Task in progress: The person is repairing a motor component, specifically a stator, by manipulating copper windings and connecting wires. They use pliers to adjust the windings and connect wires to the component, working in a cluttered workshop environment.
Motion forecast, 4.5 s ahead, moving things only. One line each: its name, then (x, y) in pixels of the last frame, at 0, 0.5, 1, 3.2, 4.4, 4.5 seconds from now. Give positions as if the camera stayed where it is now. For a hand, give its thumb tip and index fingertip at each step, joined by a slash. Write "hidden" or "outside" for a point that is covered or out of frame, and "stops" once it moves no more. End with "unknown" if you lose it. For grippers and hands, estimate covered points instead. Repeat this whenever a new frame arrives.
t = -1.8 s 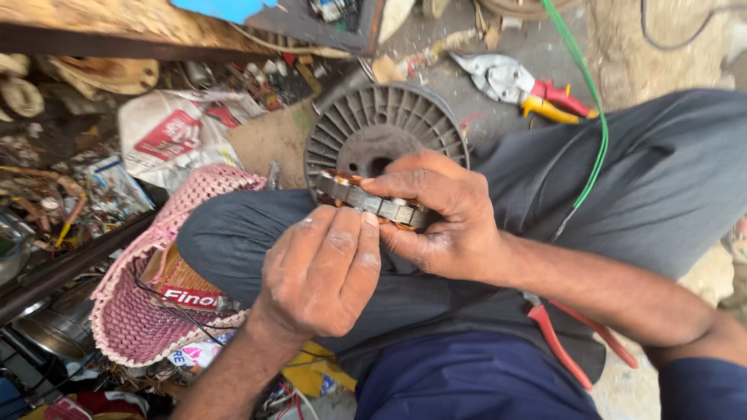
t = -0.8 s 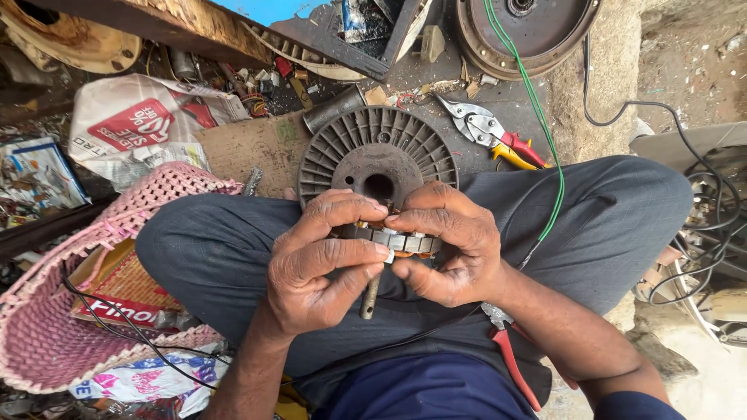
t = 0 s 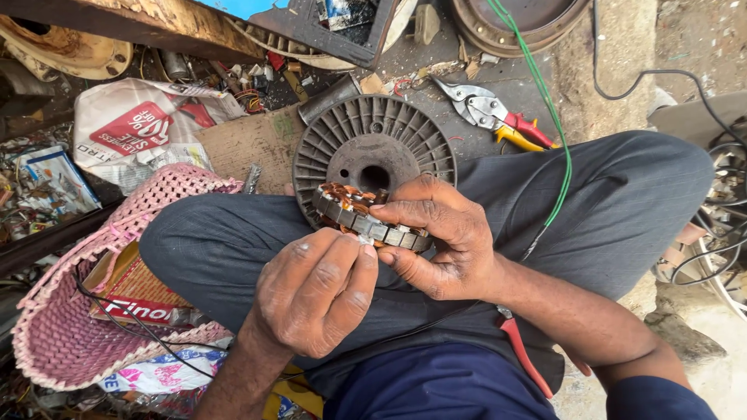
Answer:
orange-handled scissors: hidden hidden hidden hidden (497, 254) (468, 296)
left hand: (379, 259)/(372, 248) (377, 264)/(378, 246) (33, 274)/outside outside (354, 151)/(356, 104) (361, 145)/(370, 100)
right hand: (382, 256)/(380, 210) (394, 237)/(387, 194) (368, 200)/(357, 161) (397, 246)/(382, 206) (530, 247)/(509, 211) (506, 272)/(492, 243)

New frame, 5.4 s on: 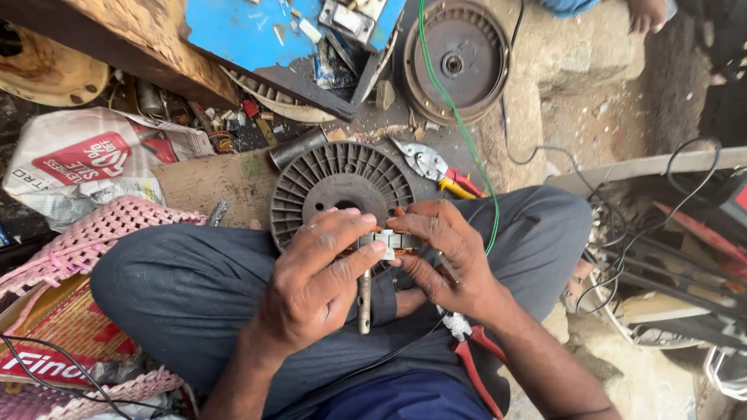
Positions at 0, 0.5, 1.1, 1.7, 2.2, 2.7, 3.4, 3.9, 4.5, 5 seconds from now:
orange-handled scissors: (399, 213) (472, 186) (464, 252) (429, 243) (426, 239) (424, 240) (423, 238) (421, 237) stops
left hand: (353, 263)/(375, 248) (345, 251)/(364, 244) (354, 251)/(362, 223) (348, 246)/(357, 211) (353, 245)/(357, 204) (353, 247)/(359, 205) (351, 247)/(353, 201) stops
right hand: (395, 262)/(394, 222) (481, 197)/(469, 182) (482, 277)/(458, 218) (468, 274)/(431, 222) (461, 271)/(427, 220) (462, 276)/(427, 219) (465, 257)/(423, 214) (461, 255)/(420, 214) (460, 252)/(418, 216) (452, 259)/(415, 216)

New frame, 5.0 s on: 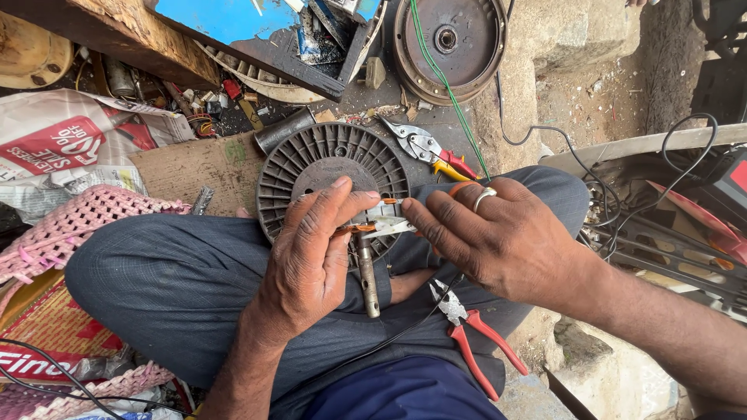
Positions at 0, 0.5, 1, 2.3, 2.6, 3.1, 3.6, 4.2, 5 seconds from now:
copper-wound stator with shaft: (369, 215) (365, 214) (365, 217) (351, 244) (350, 242) (350, 245) (360, 246) (354, 223) (354, 210)
orange-handled scissors: (412, 223) (411, 220) (458, 248) (431, 296) (432, 282) (432, 280) (448, 303) (405, 232) (403, 220)
left hand: (346, 232)/(343, 184) (343, 229)/(336, 179) (339, 234)/(353, 212) (356, 285)/(357, 280) (355, 283)/(355, 279) (354, 284)/(356, 281) (354, 263)/(348, 243) (355, 233)/(323, 184) (358, 221)/(317, 167)
right hand: (449, 245)/(409, 201) (455, 237)/(408, 197) (454, 283)/(441, 219) (470, 329)/(409, 301) (483, 313)/(411, 295) (481, 309)/(409, 290) (483, 338)/(419, 302) (423, 261)/(409, 214) (424, 246)/(408, 201)

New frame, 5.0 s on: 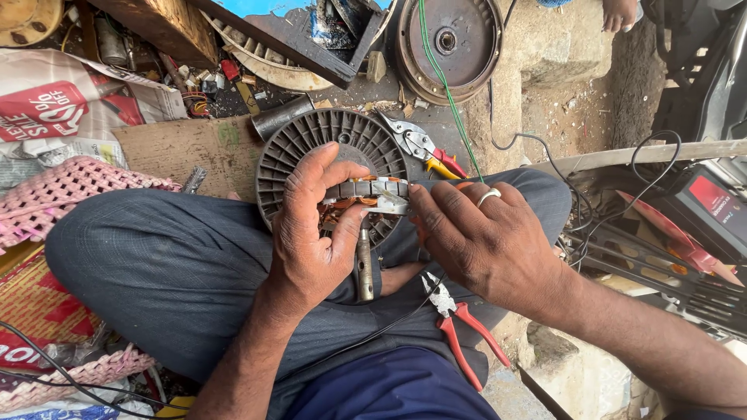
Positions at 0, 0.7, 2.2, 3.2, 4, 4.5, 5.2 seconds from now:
copper-wound stator with shaft: (362, 194) (364, 194) (369, 196) (365, 202) (367, 228) (355, 225) (351, 202)
orange-handled scissors: (409, 208) (408, 205) (410, 207) (466, 208) (403, 245) hidden hidden
left hand: (363, 206)/(331, 147) (364, 205)/(335, 146) (369, 207)/(341, 145) (361, 210)/(346, 160) (370, 252)/(362, 208) (359, 241)/(349, 206) (321, 229)/(319, 187)
right hand: (426, 234)/(416, 187) (434, 233)/(417, 188) (445, 233)/(418, 186) (463, 217)/(476, 157) (411, 263)/(414, 268) (363, 243)/(365, 204) (367, 215)/(368, 187)

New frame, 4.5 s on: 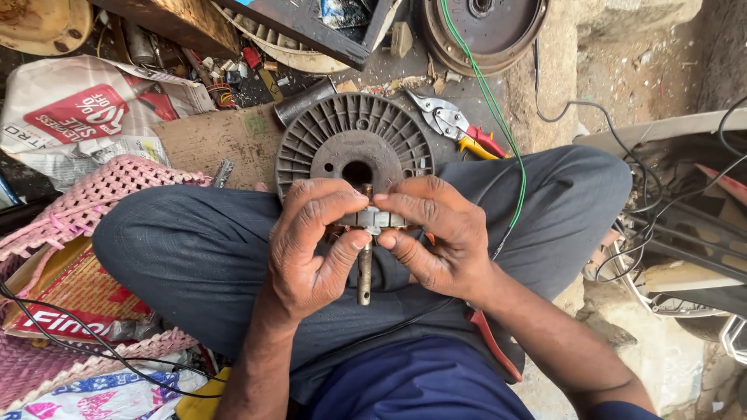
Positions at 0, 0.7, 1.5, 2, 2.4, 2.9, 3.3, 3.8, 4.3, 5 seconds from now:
copper-wound stator with shaft: (370, 219) (366, 193) (361, 177) (357, 177) (363, 168) (360, 160) stops
pair of black test wires: (397, 324) (397, 324) (397, 324) (385, 336) (387, 327) (372, 291) (327, 365) (332, 350) (313, 323) (279, 292)
green wire pair: (490, 96) (490, 96) (490, 96) (490, 96) (490, 96) (490, 96) (490, 96) (490, 96) (454, 77) (430, 76)
left hand: (372, 237)/(361, 201) (335, 224)/(326, 183) (365, 200)/(360, 154) (342, 213)/(337, 173) (375, 181)/(361, 167) (310, 356)/(303, 355) (20, 367)/(75, 334) (181, 271)/(180, 239) (132, 219)/(131, 184) (177, 142)/(161, 113)
right hand: (379, 238)/(380, 198) (383, 208)/(382, 179) (437, 281)/(429, 264) (414, 332)/(419, 321) (423, 330)/(416, 320) (502, 280)/(501, 283) (492, 336)/(489, 324) (472, 132)/(477, 110) outside outside

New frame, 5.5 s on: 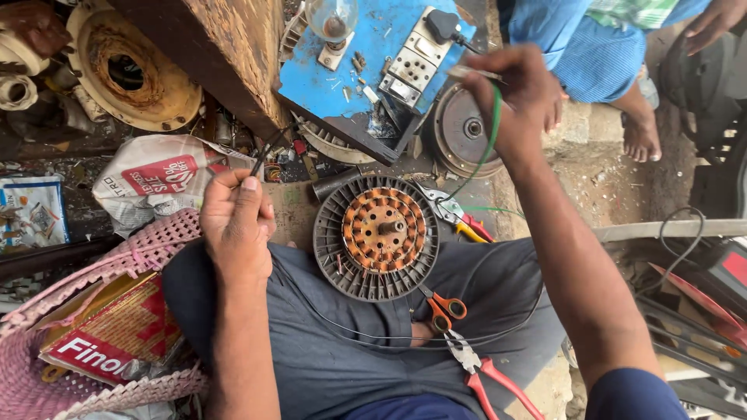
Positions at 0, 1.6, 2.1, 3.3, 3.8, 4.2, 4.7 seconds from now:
pair of black test wires: (344, 334) (566, 319) (404, 334) (383, 342) (384, 347) stops
green wire pair: (490, 134) (437, 188) stops
left hand: (253, 183)/(251, 177) (459, 207)/(459, 200) (369, 327)/(364, 322) (348, 273)/(344, 268) (341, 285)/(334, 283) (337, 277)/(331, 278) (342, 287)/(337, 285)
right hand: (469, 78)/(491, 67) (457, 288)/(463, 258) (386, 313)/(379, 309) (421, 316)/(420, 307) stops

